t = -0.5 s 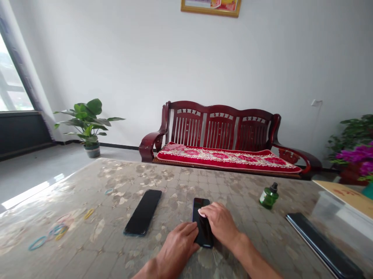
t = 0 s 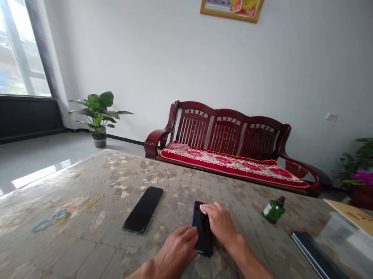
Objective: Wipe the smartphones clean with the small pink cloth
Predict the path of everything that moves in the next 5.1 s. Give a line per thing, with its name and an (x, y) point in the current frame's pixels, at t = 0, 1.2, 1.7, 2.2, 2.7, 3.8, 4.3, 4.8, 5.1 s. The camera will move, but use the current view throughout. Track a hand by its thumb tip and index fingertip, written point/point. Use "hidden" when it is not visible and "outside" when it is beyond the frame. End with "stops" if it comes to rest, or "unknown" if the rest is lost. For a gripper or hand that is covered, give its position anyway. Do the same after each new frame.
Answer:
black smartphone with blue edge: (203, 229) (202, 228) (202, 227) (202, 227) (202, 226) (202, 223) (202, 222) (203, 221) (205, 219)
small pink cloth: (203, 208) (196, 209) (197, 205) (203, 204) (203, 213) (202, 225) (202, 237) (204, 234) (215, 222)
left hand: (197, 248)/(200, 244) (197, 247)/(201, 244) (197, 246)/(201, 243) (197, 247)/(200, 246) (197, 246)/(199, 244) (196, 243)/(194, 249) (191, 235)/(196, 242) (196, 212)/(212, 211) (191, 218)/(203, 207)
right hand: (208, 211)/(198, 212) (202, 211)/(192, 211) (202, 209)/(192, 209) (207, 207)/(196, 206) (209, 213)/(197, 214) (208, 227)/(198, 227) (209, 241)/(199, 243) (212, 240)/(202, 237) (223, 226)/(211, 223)

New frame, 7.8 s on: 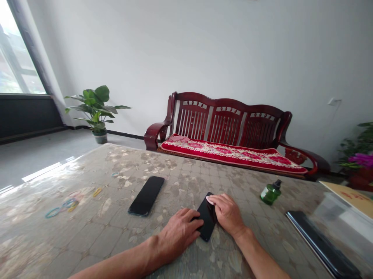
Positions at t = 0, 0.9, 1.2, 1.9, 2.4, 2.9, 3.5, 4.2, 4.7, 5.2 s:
black smartphone with blue edge: (206, 217) (208, 218) (210, 218) (208, 218) (208, 217) (207, 216) (208, 216) (207, 222) (203, 225) (199, 225)
small pink cloth: (210, 199) (211, 200) (213, 198) (204, 209) (205, 198) (204, 205) (214, 207) (226, 198) stops
left hand: (199, 233)/(206, 226) (201, 238)/(204, 231) (202, 240)/(201, 235) (202, 240)/(200, 235) (202, 238)/(201, 235) (203, 237)/(202, 234) (200, 239)/(198, 228) (190, 238)/(205, 211) (182, 236)/(200, 209) (194, 224)/(198, 202)
right hand: (219, 203)/(207, 199) (219, 203)/(208, 199) (221, 202)/(210, 198) (215, 210)/(202, 207) (210, 203)/(200, 200) (208, 207)/(199, 206) (223, 211)/(210, 207) (216, 223)/(205, 204) (208, 242)/(201, 208) (204, 247)/(200, 205)

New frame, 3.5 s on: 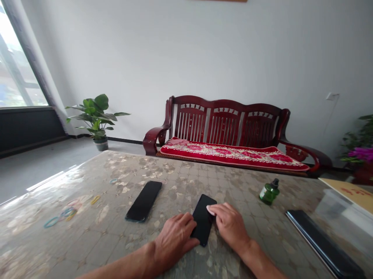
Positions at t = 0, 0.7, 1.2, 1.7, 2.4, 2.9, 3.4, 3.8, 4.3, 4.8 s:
black smartphone with blue edge: (203, 219) (201, 225) (198, 228) (193, 228) (252, 214) (313, 230) (313, 231) (314, 232) (316, 234) (317, 236)
small pink cloth: (210, 209) (223, 199) stops
left hand: (197, 243)/(195, 232) (187, 242)/(203, 214) (179, 241)/(198, 212) (191, 228)/(195, 205) (193, 210)/(192, 206) (193, 218)/(195, 217) (193, 220)/(196, 220) (193, 220)/(196, 220) (193, 220)/(196, 220) (182, 209)/(189, 204)
right hand: (220, 213)/(207, 209) (214, 225)/(202, 207) (206, 245)/(198, 211) (201, 251)/(197, 208) (254, 227)/(254, 202) (300, 223)/(310, 216) (299, 223)/(311, 219) (299, 223)/(312, 220) unknown

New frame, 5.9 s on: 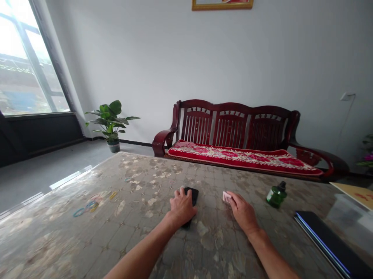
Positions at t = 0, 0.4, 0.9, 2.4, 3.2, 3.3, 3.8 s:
black smartphone with teal edge: (188, 206) (205, 218) stops
small pink cloth: (226, 197) (226, 197) (216, 200) (207, 202) (202, 200) (203, 196) (208, 195)
left hand: (194, 208)/(191, 195) (200, 246)/(205, 213) (199, 249)/(208, 225) (208, 246)/(211, 228) stops
right hand: (231, 199)/(226, 193) (230, 199)/(224, 194) (220, 201)/(214, 198) (212, 205)/(206, 208) (207, 202)/(202, 205) (207, 198)/(203, 202) (213, 198)/(208, 202)

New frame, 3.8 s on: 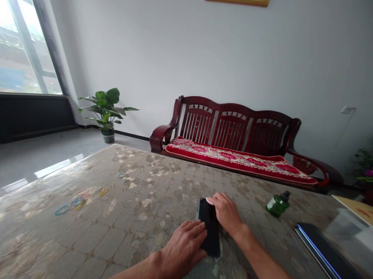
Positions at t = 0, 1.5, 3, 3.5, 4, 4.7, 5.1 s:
black smartphone with teal edge: (209, 226) (209, 227) (206, 226) (205, 213) (202, 212) stops
small pink cloth: (209, 201) (205, 211) (207, 222) (213, 215) (205, 216) (212, 207) (200, 203)
left hand: (206, 258)/(210, 237) (209, 253)/(206, 246) (198, 216)/(212, 213) (192, 220)/(197, 201) (190, 226)/(194, 206) stops
right hand: (213, 203)/(208, 207) (209, 212)/(204, 216) (212, 222)/(204, 226) (220, 216)/(211, 219) (210, 219)/(204, 220) (215, 209)/(208, 210) (204, 203)/(197, 205)

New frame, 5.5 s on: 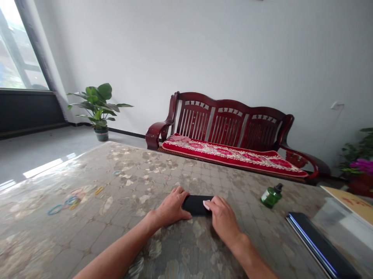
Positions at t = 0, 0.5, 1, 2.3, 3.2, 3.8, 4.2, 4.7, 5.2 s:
black smartphone with teal edge: (198, 205) (199, 206) (199, 205) (199, 205) (204, 215) stops
small pink cloth: (206, 205) (211, 208) (216, 197) (213, 194) (204, 198) (202, 200) (207, 200) (208, 198) (207, 196)
left hand: (189, 217)/(190, 198) (189, 217)/(190, 198) (189, 216)/(189, 198) (195, 227)/(192, 205) (199, 234)/(207, 217) (201, 236)/(207, 220) stops
right hand: (211, 205)/(204, 207) (218, 213)/(208, 212) (222, 200)/(215, 201) (218, 196)/(211, 196) (210, 198)/(204, 203) (208, 199)/(201, 202) (213, 200)/(205, 203) (213, 199)/(206, 202) (212, 197)/(206, 198)

